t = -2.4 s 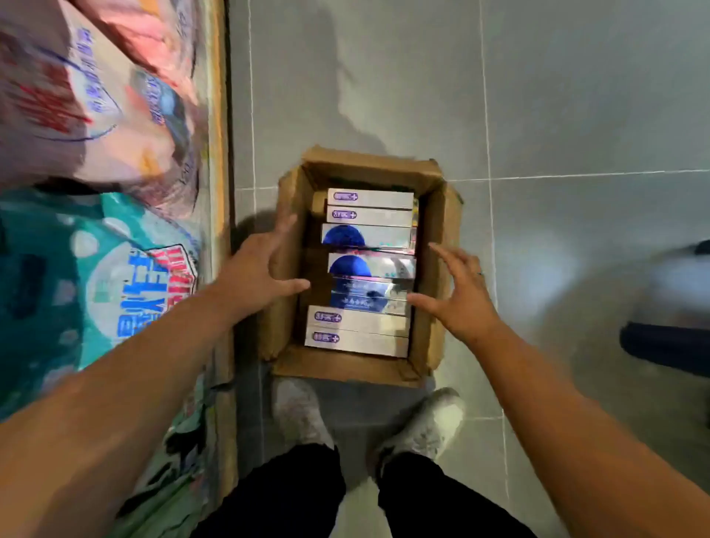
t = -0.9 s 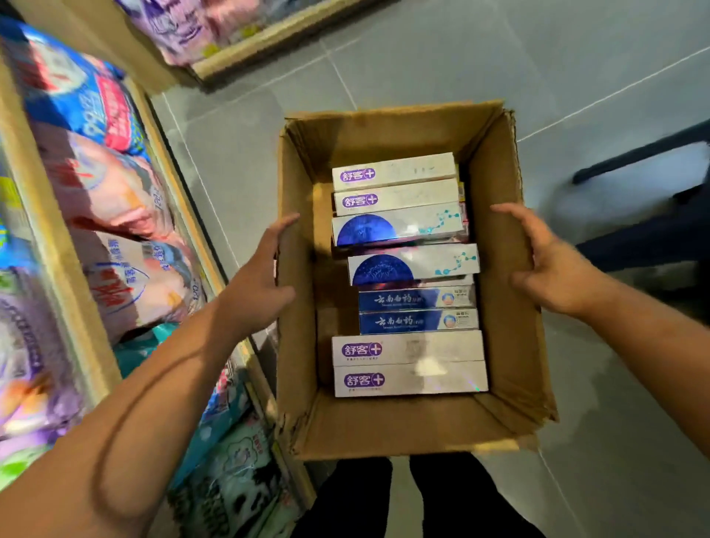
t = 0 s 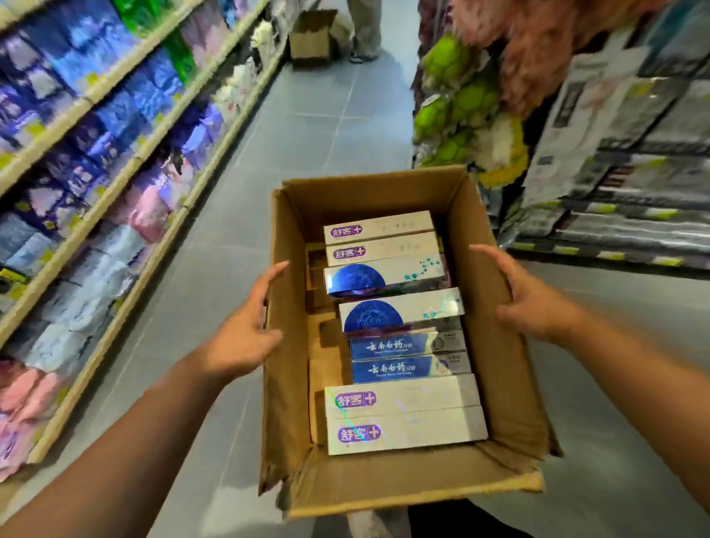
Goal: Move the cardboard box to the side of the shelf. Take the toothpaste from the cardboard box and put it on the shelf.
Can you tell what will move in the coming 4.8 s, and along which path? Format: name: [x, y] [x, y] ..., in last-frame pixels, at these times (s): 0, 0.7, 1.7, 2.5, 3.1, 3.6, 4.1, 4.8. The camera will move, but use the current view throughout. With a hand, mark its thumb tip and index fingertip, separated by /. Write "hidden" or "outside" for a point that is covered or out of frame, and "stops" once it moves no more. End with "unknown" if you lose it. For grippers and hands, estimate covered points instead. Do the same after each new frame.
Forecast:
open cardboard box: [397, 338] outside outside outside outside outside outside outside
left hand: [294, 330]/[290, 258] outside outside outside outside outside outside outside
right hand: [497, 313]/[467, 249] outside outside outside outside outside outside outside

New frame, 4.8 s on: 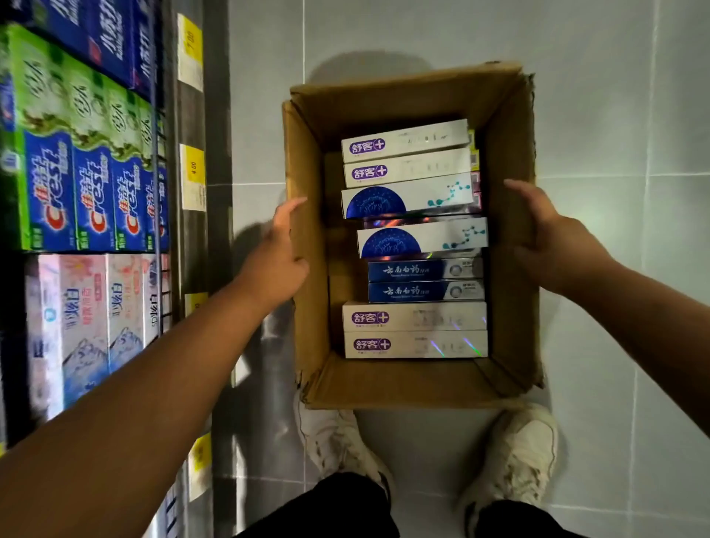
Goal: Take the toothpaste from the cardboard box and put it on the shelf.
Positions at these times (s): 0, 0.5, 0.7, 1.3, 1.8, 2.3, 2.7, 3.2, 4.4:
white toothpaste box with navy oval logo: [408, 197] [413, 196] [413, 197] [395, 209] hidden hidden hidden hidden hidden
white toothpaste box with navy oval logo: [422, 238] [416, 239] [416, 241] [453, 285] hidden hidden hidden hidden hidden
left hand: [309, 261]/[305, 199] [351, 224]/[354, 183] [358, 226]/[352, 186] [333, 184]/[325, 144] unknown
right hand: [512, 250]/[508, 188] [460, 244]/[452, 207] [465, 238]/[460, 211] [508, 257]/[517, 218] unknown

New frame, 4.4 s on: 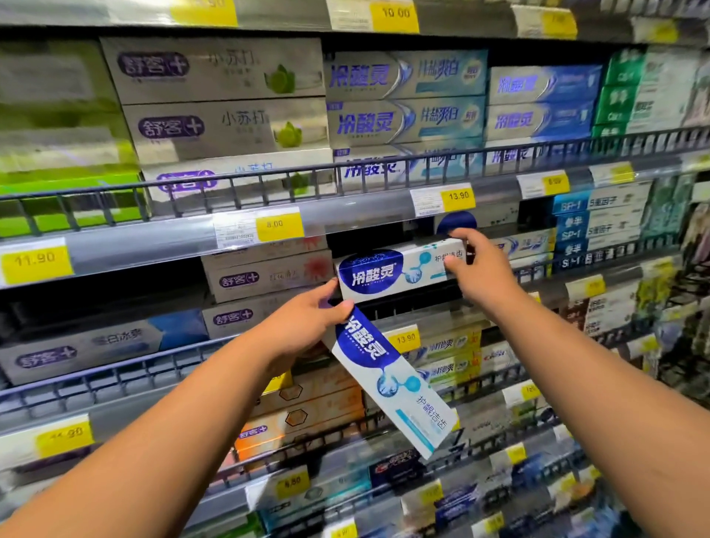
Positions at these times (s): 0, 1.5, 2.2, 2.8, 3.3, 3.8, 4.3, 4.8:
white toothpaste box with navy oval logo: [393, 379] [400, 372] [403, 266] [404, 260] [404, 262] [408, 261] [408, 261] hidden
white toothpaste box with navy oval logo: [402, 268] [402, 289] [402, 296] [402, 296] [402, 296] [402, 296] [402, 296] hidden
left hand: [358, 302]/[340, 278] [355, 302]/[345, 290] [349, 255]/[332, 239] [357, 257]/[345, 265] [362, 269]/[338, 246] [447, 312]/[438, 270] [570, 463]/[562, 406] outside
right hand: [446, 255]/[450, 230] [441, 286]/[446, 263] [457, 263]/[466, 228] [448, 250]/[457, 230] [445, 259]/[468, 229] [466, 283]/[487, 249] [611, 459]/[653, 428] outside

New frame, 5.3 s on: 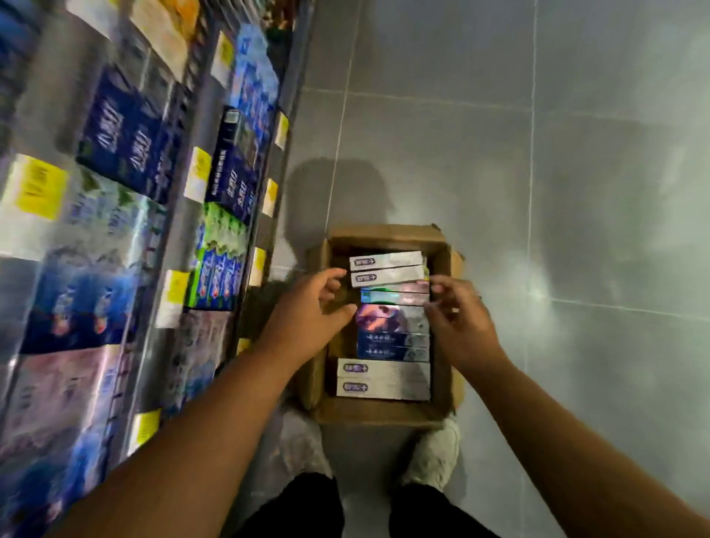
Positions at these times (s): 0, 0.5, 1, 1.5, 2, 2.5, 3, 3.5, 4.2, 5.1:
white toothpaste box with red flower: [386, 261] [377, 263] [379, 264] [385, 275] [372, 240] hidden hidden hidden hidden hidden
white toothpaste box with red flower: [387, 276] [379, 278] [383, 293] [379, 324] [351, 332] outside hidden hidden hidden hidden
left hand: [355, 307]/[347, 270] [365, 299]/[364, 269] [359, 301]/[361, 286] [367, 301]/[355, 268] [317, 264]/[298, 224] unknown
right hand: [424, 301]/[426, 279] [395, 271]/[395, 254] [397, 279]/[401, 260] [402, 286]/[408, 275] [407, 260]/[421, 238] unknown

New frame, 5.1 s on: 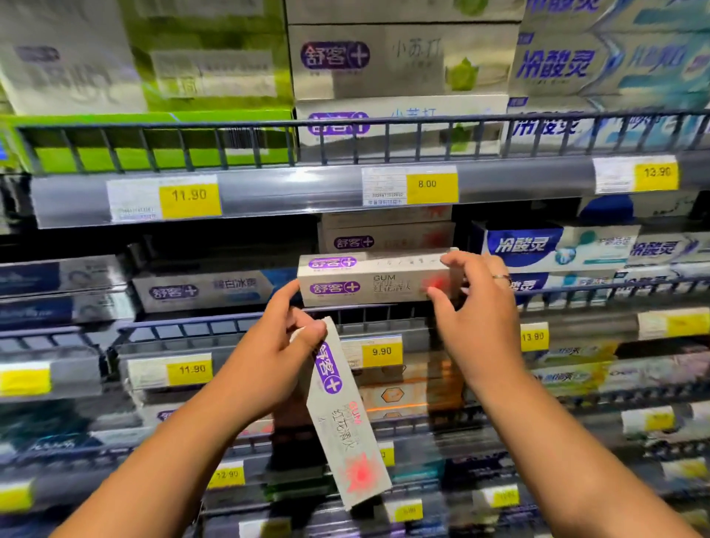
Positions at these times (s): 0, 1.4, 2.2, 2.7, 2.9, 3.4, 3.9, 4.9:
white toothpaste box with red flower: [379, 277] [376, 301] [376, 301] [376, 301] [376, 301] [376, 301] hidden hidden
white toothpaste box with red flower: [344, 413] [380, 305] [384, 270] [384, 265] [403, 253] [403, 253] hidden hidden
left hand: [321, 320]/[310, 274] [290, 270]/[294, 247] [311, 270]/[308, 254] [316, 279]/[304, 238] [396, 303]/[389, 253] [658, 524]/[650, 445] outside outside
right hand: [432, 288]/[442, 259] [465, 280]/[464, 285] [441, 275]/[451, 237] [438, 281]/[458, 238] [459, 291]/[485, 249] outside outside outside

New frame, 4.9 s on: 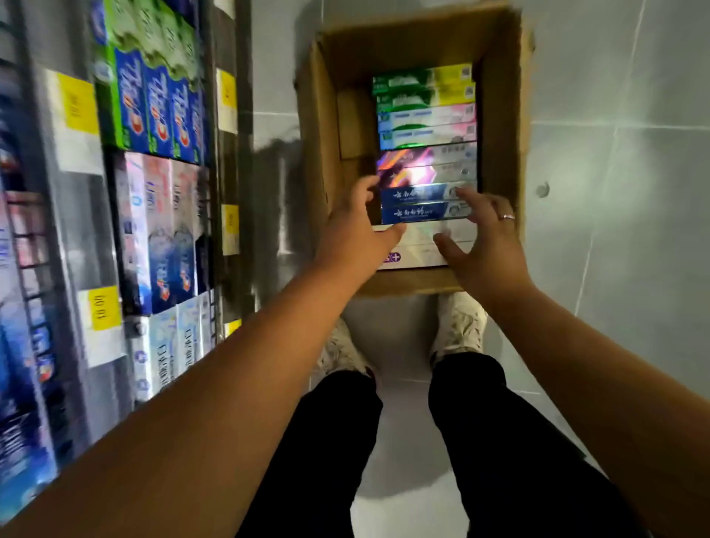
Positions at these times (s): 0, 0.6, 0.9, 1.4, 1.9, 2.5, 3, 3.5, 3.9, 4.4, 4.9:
white toothpaste box with purple logo and blue end: [424, 234] [417, 234] [415, 234] [410, 234] [415, 196] [416, 195] [408, 194] [416, 188] [443, 175] [420, 16] hidden
white toothpaste box with purple logo and blue end: [419, 256] [419, 256] [419, 256] [419, 256] [419, 256] [419, 257] [421, 248] [416, 236] [413, 237] [396, 270] hidden
left hand: [403, 225]/[375, 179] [395, 260]/[366, 229] [399, 260]/[377, 242] [392, 251]/[368, 238] [382, 221]/[358, 193] [378, 260]/[385, 236] [380, 253]/[382, 226] [396, 236]/[377, 193] [354, 195]/[317, 153] [69, 67]/outside unknown
right hand: [437, 237]/[460, 188] [433, 257]/[457, 205] [430, 239]/[474, 203] [436, 237]/[459, 208] [456, 211]/[468, 179] [454, 221]/[464, 183] [461, 216]/[462, 177] [456, 202]/[469, 172] [516, 161]/[529, 155] outside unknown

